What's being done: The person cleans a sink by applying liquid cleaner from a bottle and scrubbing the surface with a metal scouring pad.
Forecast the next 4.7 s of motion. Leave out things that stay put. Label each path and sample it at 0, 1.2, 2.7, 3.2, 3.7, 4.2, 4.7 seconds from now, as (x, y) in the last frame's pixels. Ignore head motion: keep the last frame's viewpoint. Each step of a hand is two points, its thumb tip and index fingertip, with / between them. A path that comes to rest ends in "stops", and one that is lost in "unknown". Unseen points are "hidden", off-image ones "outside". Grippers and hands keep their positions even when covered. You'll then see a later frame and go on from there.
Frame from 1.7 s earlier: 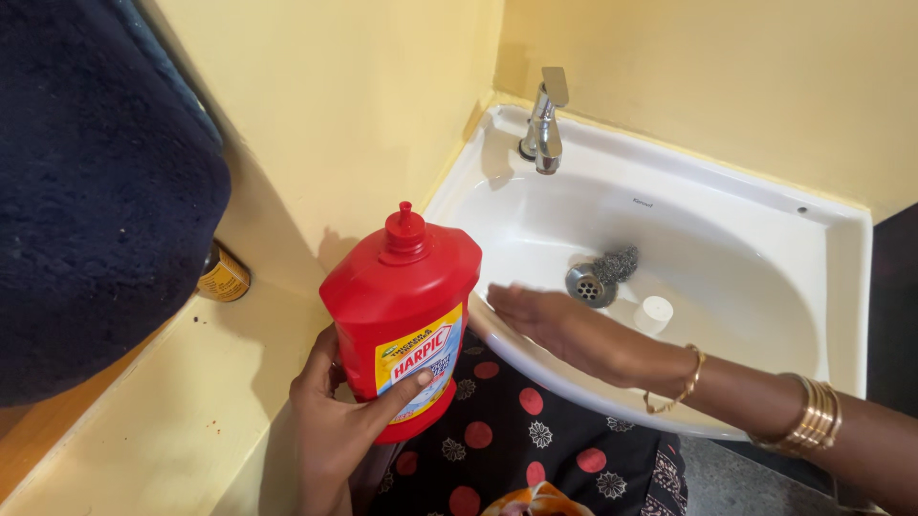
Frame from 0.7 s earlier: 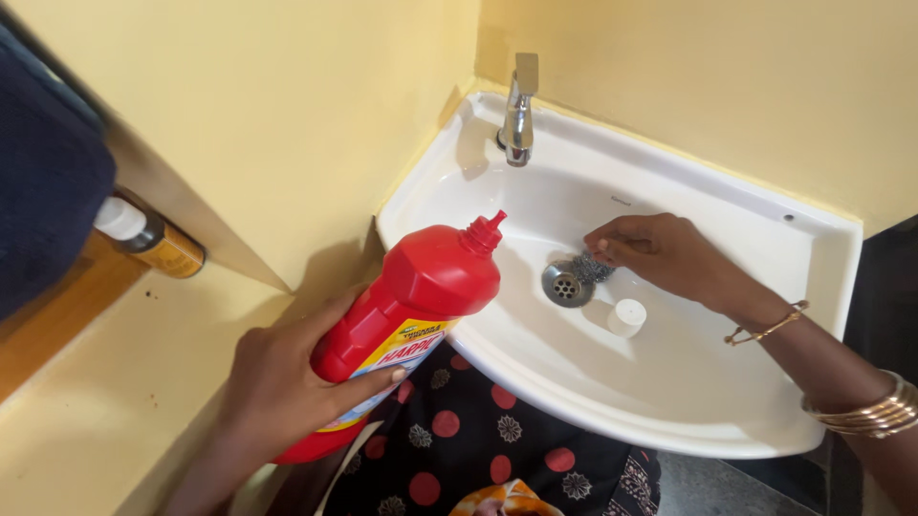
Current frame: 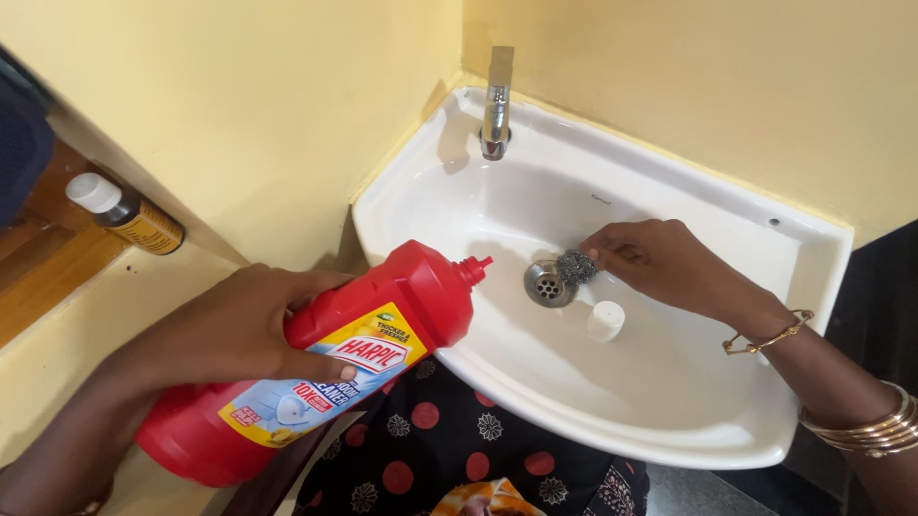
red Harpic cleaner bottle: (316, 365) (304, 354) (309, 345) (318, 341) (321, 341) (323, 342) (357, 347)
left hand: (356, 384)/(370, 302) (372, 359)/(370, 277) (376, 358)/(378, 269) (383, 358)/(387, 281) (381, 351)/(391, 279) (385, 357)/(394, 285) (379, 378)/(400, 277)

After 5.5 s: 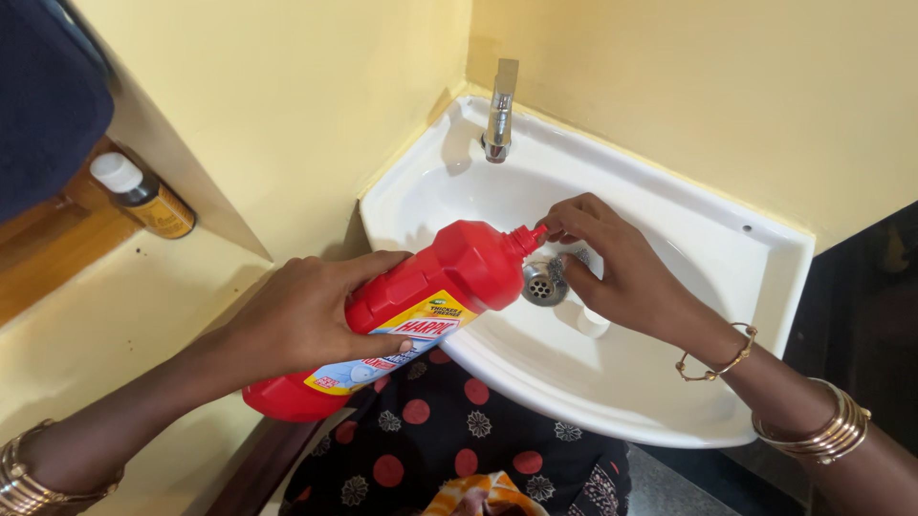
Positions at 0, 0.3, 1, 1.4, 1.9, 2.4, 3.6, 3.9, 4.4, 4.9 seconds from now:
red Harpic cleaner bottle: (394, 318) (386, 322) (376, 321) (379, 326) (377, 336) (385, 342) (367, 337) (369, 348) (376, 361) (370, 389)
white bottle cap: (592, 322) (592, 322) (592, 322) (592, 322) hidden hidden (540, 200) (485, 238) (482, 273) (433, 353)
metal scouring pad: (561, 268) (561, 268) (555, 282) (534, 274) (540, 285) stops
left hand: (407, 351)/(412, 253) (391, 360)/(372, 252) (368, 369)/(341, 289) (365, 374)/(347, 289) (372, 383)/(358, 293) (377, 383)/(365, 295) (359, 382)/(347, 291) (362, 390)/(351, 299) (369, 401)/(358, 312) (354, 438)/(365, 337)
right hand: (571, 264)/(544, 233) (573, 259)/(555, 248) (572, 281)/(570, 276) (556, 292)/(593, 271) (559, 340)/(602, 310) (527, 249)/(563, 231) (521, 228)/(533, 177) (473, 257)/(474, 206) (442, 298)/(471, 240) (393, 496)/(325, 305)

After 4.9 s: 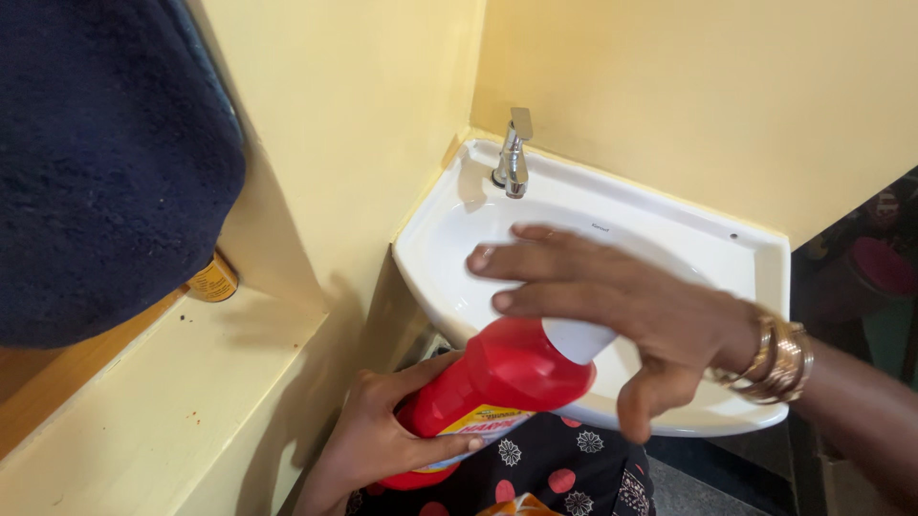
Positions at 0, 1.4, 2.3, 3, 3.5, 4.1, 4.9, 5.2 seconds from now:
red Harpic cleaner bottle: (480, 397) (480, 472) (479, 462) (478, 458) (163, 361) (108, 285) (111, 322) (111, 322)
white bottle cap: (579, 337) (482, 459) (486, 442) (491, 430) (0, 246) hidden hidden hidden
left hand: (476, 443)/(465, 352) (489, 497)/(462, 399) (490, 464)/(461, 394) (499, 488)/(465, 414) (234, 371)/(54, 385) (105, 266)/(62, 276) unknown
right hand: (627, 426)/(500, 308) (579, 389)/(600, 380) (580, 395)/(609, 394) (599, 402)/(638, 401) (738, 379)/(766, 364) (664, 266)/(655, 250) (664, 253)/(657, 247) (646, 273)/(641, 269)

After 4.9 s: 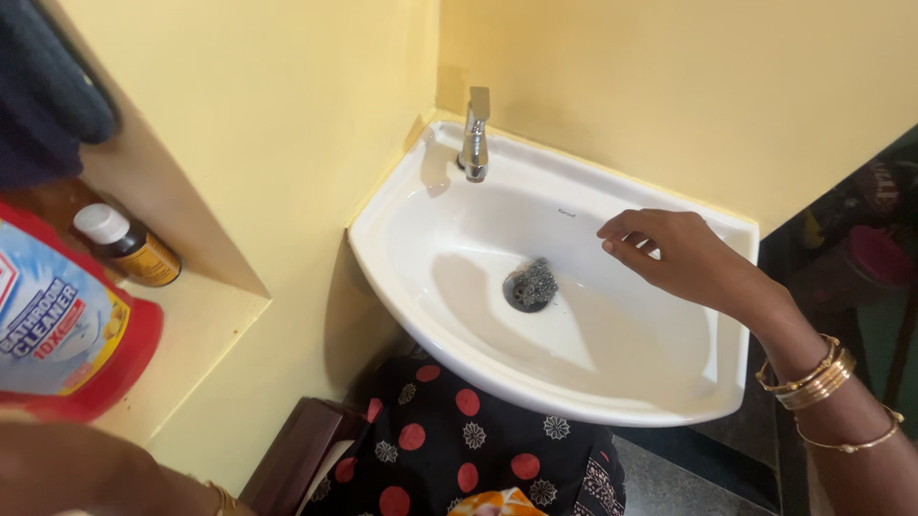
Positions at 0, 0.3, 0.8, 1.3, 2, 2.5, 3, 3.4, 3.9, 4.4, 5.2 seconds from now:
chrome tap lever: (479, 102) (479, 102) (479, 102) (479, 102) (472, 111) (475, 114) (477, 114) (464, 113) (462, 101) stops
right hand: (609, 248)/(607, 241) (591, 268)/(591, 264) (533, 276)/(533, 272) (486, 229)/(484, 231) (467, 196)/(460, 198) (467, 195)/(458, 197) (464, 197)/(456, 197) (478, 199)/(469, 203) (540, 155)/(538, 157) (617, 172)/(618, 164) (531, 198)/(524, 201)

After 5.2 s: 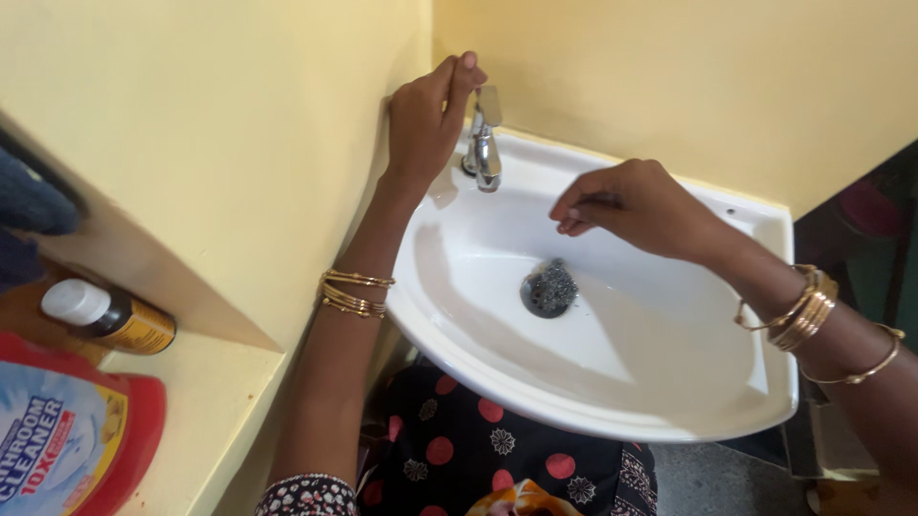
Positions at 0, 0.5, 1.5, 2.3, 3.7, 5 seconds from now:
metal scouring pad: (552, 287) (552, 287) (543, 310) (523, 295) (501, 315) (648, 342)
left hand: (468, 61)/(476, 82) (466, 55)/(479, 81) (463, 57)/(479, 92) (480, 71)/(483, 65) (656, 334)/(680, 182) (442, 175)/(425, 158)
right hand: (574, 214)/(563, 216) (551, 267)/(548, 258) (549, 329)/(538, 304) (524, 314)/(516, 298) (509, 328)/(503, 308) (655, 343)/(649, 339)

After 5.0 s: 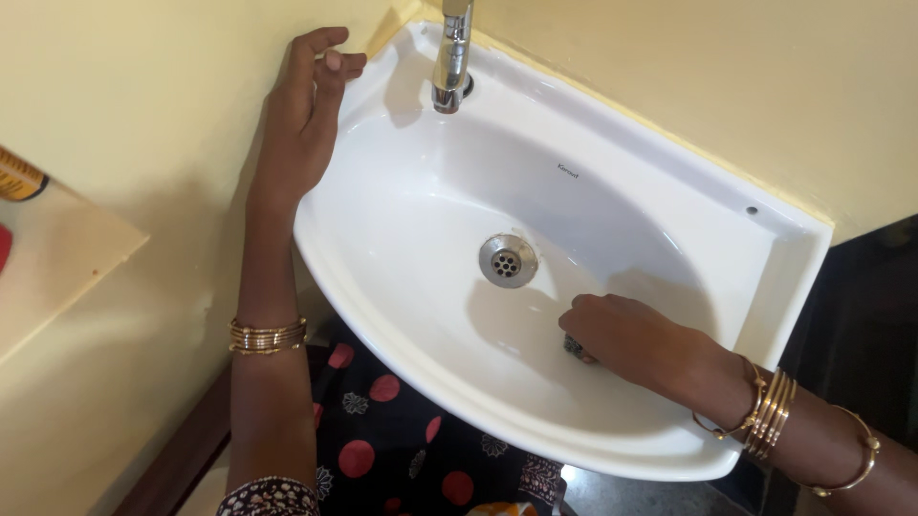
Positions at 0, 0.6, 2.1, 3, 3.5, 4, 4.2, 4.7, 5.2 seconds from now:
metal scouring pad: (579, 345) (578, 343) (347, 263) (337, 289) (456, 379) (546, 415) (564, 418) (615, 419) (656, 411)
left hand: (332, 54)/(341, 36) (323, 54)/(338, 44) outside/(333, 23) (233, 32)/(342, 47) (292, 67)/(361, 66) (311, 86)/(365, 81) (314, 80)/(340, 99) (325, 90)/(364, 84) (334, 100)/(370, 90)
right hand: (587, 349)/(585, 344) (584, 355)/(571, 334) (340, 276)/(344, 250) (318, 318)/(319, 287) (444, 418)/(433, 385) (553, 452)/(534, 422) (576, 459)/(559, 430) (654, 463)/(615, 421) (676, 420)/(658, 392)

